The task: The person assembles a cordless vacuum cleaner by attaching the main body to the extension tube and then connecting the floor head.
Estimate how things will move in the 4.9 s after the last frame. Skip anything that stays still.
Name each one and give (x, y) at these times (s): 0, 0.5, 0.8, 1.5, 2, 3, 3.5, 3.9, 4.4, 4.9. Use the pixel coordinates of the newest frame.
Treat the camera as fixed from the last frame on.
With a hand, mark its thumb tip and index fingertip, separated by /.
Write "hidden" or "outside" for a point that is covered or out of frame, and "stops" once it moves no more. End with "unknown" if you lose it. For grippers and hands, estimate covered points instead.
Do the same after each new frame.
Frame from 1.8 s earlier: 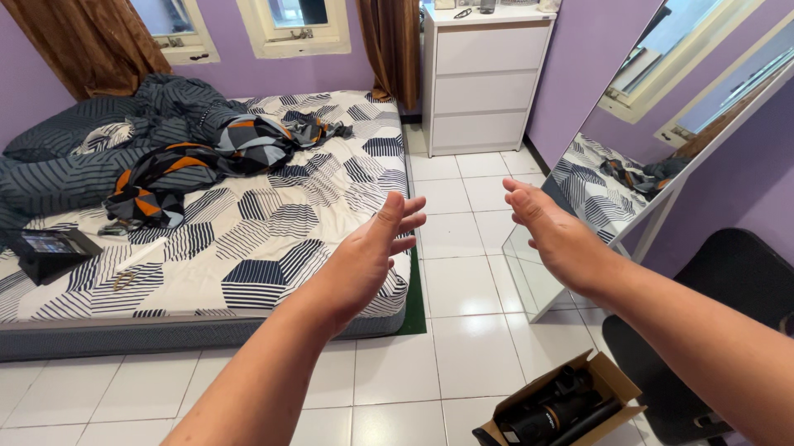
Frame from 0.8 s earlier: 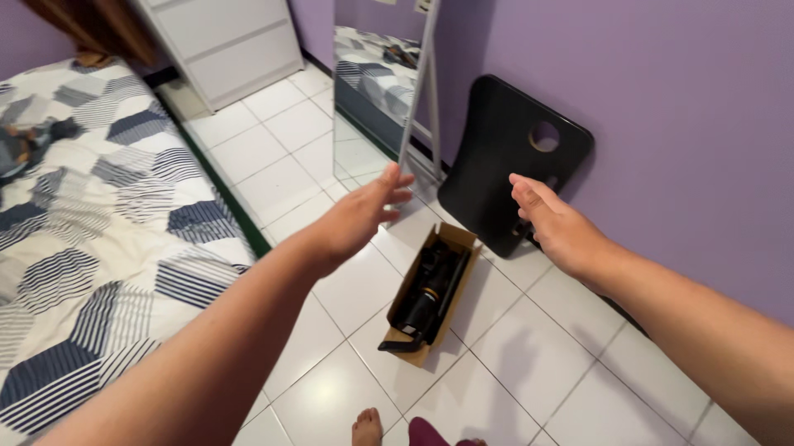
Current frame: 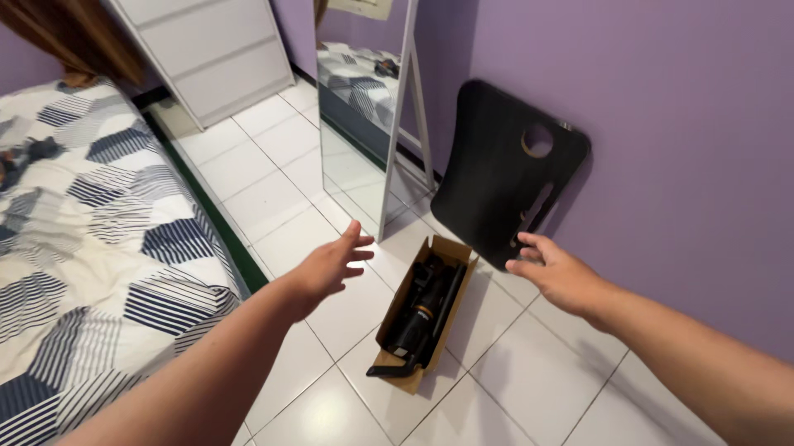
open cardboard box: (423, 311) (423, 311) (423, 311) (427, 320) (378, 279) outside outside outside hidden hidden
black vacuum body with orange ring: (418, 321) (418, 321) (418, 321) (419, 324) (369, 284) outside outside hidden hidden hidden
black extension tube: (442, 315) (442, 315) (442, 315) (438, 332) (389, 292) outside outside outside hidden hidden
left hand: (356, 223)/(371, 239) (370, 266)/(379, 273) (381, 292)/(383, 294) (380, 315)/(377, 317) (309, 284)/(305, 291) outside outside unknown
right hand: (511, 263)/(525, 237) (482, 300)/(495, 285) (474, 316)/(497, 302) (460, 332)/(455, 334) (431, 289)/(425, 290) outside outside outside unknown

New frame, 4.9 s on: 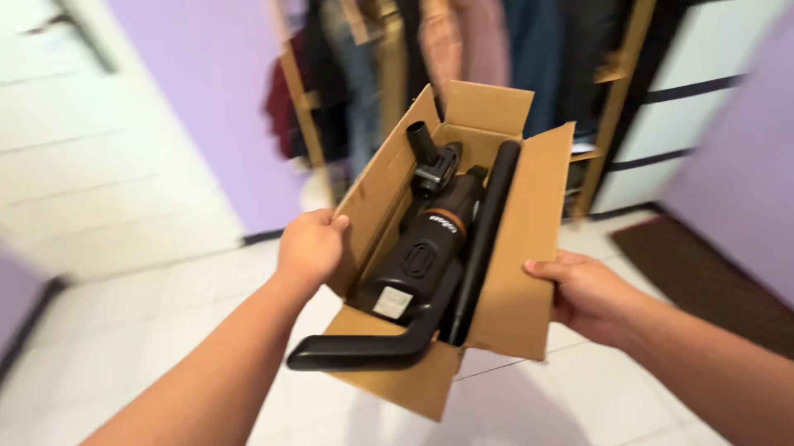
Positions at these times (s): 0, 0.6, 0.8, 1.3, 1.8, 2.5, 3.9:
open cardboard box: (449, 242) (369, 286) (371, 311) (377, 342) (396, 382) (379, 389) (410, 386)
black vacuum body with orange ring: (432, 242) (357, 303) (359, 331) (367, 362) (385, 392) (371, 402) (396, 384)
short black crevice nozzle: hidden hidden hidden hidden hidden (362, 349) (383, 353)
black extension tube: (484, 239) (390, 320) (377, 369) (375, 401) (385, 384) (368, 375) (430, 437)
left hand: (345, 217)/(342, 231) (276, 312)/(279, 324) (287, 341)/(289, 353) (310, 374)/(312, 383) (340, 403)/(344, 407) (337, 433)/(337, 431) (351, 404)/(343, 410)
right hand: (530, 261)/(516, 263) (435, 290)/(423, 294) (425, 318)/(416, 321) (418, 348)/(410, 350) (429, 380)/(425, 386) (413, 388)/(411, 393) (404, 405)/(407, 408)

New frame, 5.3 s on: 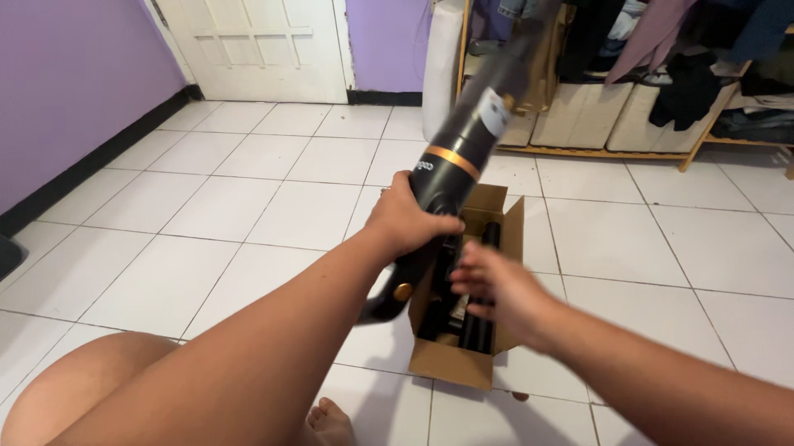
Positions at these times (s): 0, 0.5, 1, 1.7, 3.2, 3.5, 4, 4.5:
black vacuum body with orange ring: (447, 173) (467, 217) (473, 179) (355, 145) (323, 240) (324, 245) (317, 249) (313, 253)
short black crevice nozzle: (541, 15) (649, 159) (679, 205) (583, 157) (508, 229) (492, 253) (464, 252) (524, 255)
left hand: (460, 226)/(411, 183) (429, 282)/(430, 191) (449, 287)/(439, 259) (363, 123)/(375, 129) (313, 205)/(346, 225) (312, 213)/(342, 238) (308, 215)/(332, 241) (300, 221)/(327, 247)
right hand: (470, 244)/(462, 264) (547, 171)/(528, 210) (576, 154)/(525, 201) (466, 163)/(456, 189) (465, 257)/(476, 217) (453, 290)/(470, 264) (448, 281)/(458, 246) (499, 226)/(494, 239)

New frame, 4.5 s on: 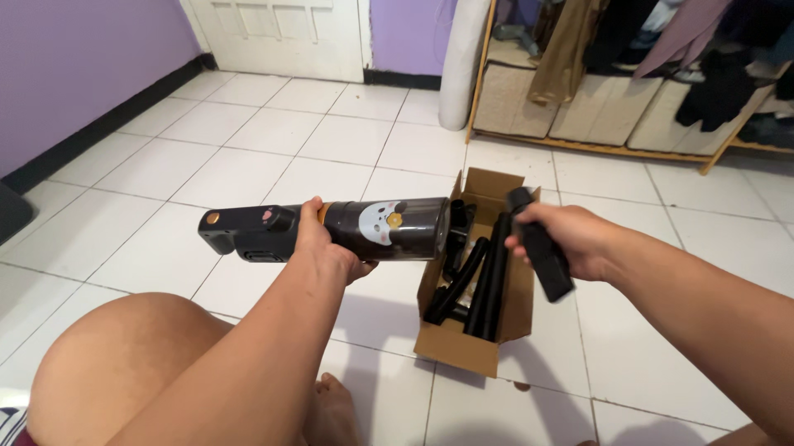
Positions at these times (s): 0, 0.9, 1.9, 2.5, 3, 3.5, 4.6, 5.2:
black vacuum body with orange ring: (326, 229) (329, 241) (319, 248) (320, 243) (316, 194) (255, 123) (172, 119) (159, 128)
short black crevice nozzle: (541, 245) (483, 306) hidden hidden hidden hidden hidden hidden
black extension tube: (496, 279) (496, 279) (483, 288) (477, 281) (483, 216) (479, 87) (527, 24) (513, 50)
left hand: (316, 195)/(340, 224) (314, 216)/(339, 241) (299, 222)/(325, 246) (301, 217)/(327, 240) (297, 167)/(325, 194) (222, 86)/(267, 122) (139, 68)/(195, 100) (132, 73)/(176, 93)
right hand: (519, 214)/(512, 227) (479, 284)/(482, 289) (480, 325)/(489, 327) (464, 298)/(477, 307) (468, 240)/(472, 253) (451, 95)/(457, 114) (407, 40)/(413, 60) (385, 76)/(376, 117)

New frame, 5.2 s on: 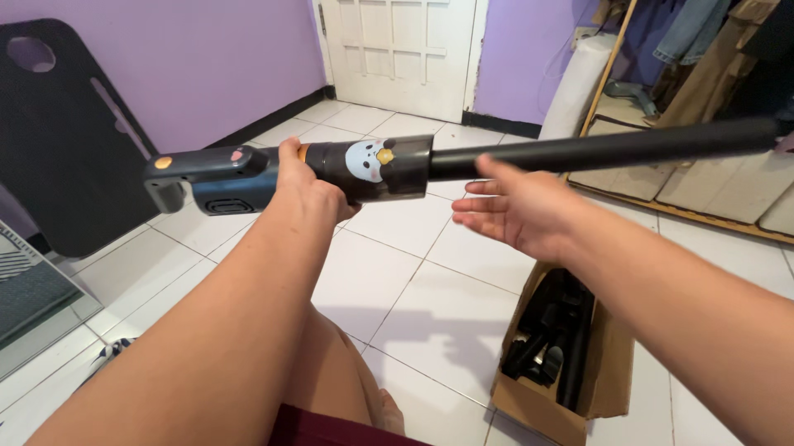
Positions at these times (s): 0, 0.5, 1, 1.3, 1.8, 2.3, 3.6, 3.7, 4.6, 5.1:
black vacuum body with orange ring: (300, 173) (311, 175) (325, 152) (323, 148) (328, 142) (350, 134) (358, 150) (352, 145) (353, 169) (361, 187)
black extension tube: (604, 151) (623, 182) (628, 203) (624, 223) (589, 238) hidden hidden hidden (555, 238) (587, 234)
left hand: (293, 135)/(317, 149) (310, 136)/(333, 164) (325, 112)/(347, 142) (322, 109)/(337, 137) (324, 105)/(345, 122) (361, 95)/(373, 117) (338, 114)/(355, 132) (340, 114)/(355, 123) (343, 140)/(360, 154) (344, 158)/(368, 172)
right hand: (482, 159)/(468, 189) (478, 196)/(477, 166) (491, 215)/(494, 192) (488, 219)/(488, 192) (489, 231)/(496, 224) (441, 227)/(460, 141) (463, 224)/(466, 159) (458, 224)/(467, 150) (454, 237)/(464, 176) (458, 231)/(464, 198)

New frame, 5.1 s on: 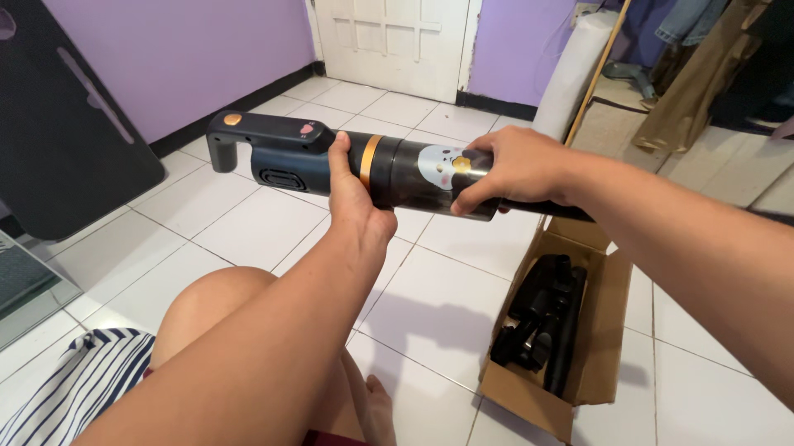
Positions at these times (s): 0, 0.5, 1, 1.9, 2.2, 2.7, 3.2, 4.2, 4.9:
black vacuum body with orange ring: (357, 164) (327, 137) (332, 124) (339, 125) (344, 95) (302, 135) (290, 195) (282, 205) (273, 205)
black extension tube: (595, 213) (640, 204) (610, 234) (595, 218) (555, 206) (503, 219) (470, 220) (455, 258) (447, 236)
left hand: (339, 131)/(365, 148) (310, 100)/(335, 118) (314, 88)/(347, 99) (328, 95)/(343, 122) (447, 130)/(404, 144) (391, 141)/(336, 164) (354, 181)/(322, 214) (343, 197)/(322, 214) (327, 191)/(317, 216)
right hand: (460, 210)/(466, 175) (516, 210)/(537, 186) (524, 231)/(534, 224) (515, 225)/(526, 205) (494, 213)/(508, 200) (600, 176)/(575, 182) (559, 374)/(551, 370) (570, 386)/(547, 380) (590, 407)/(577, 405)

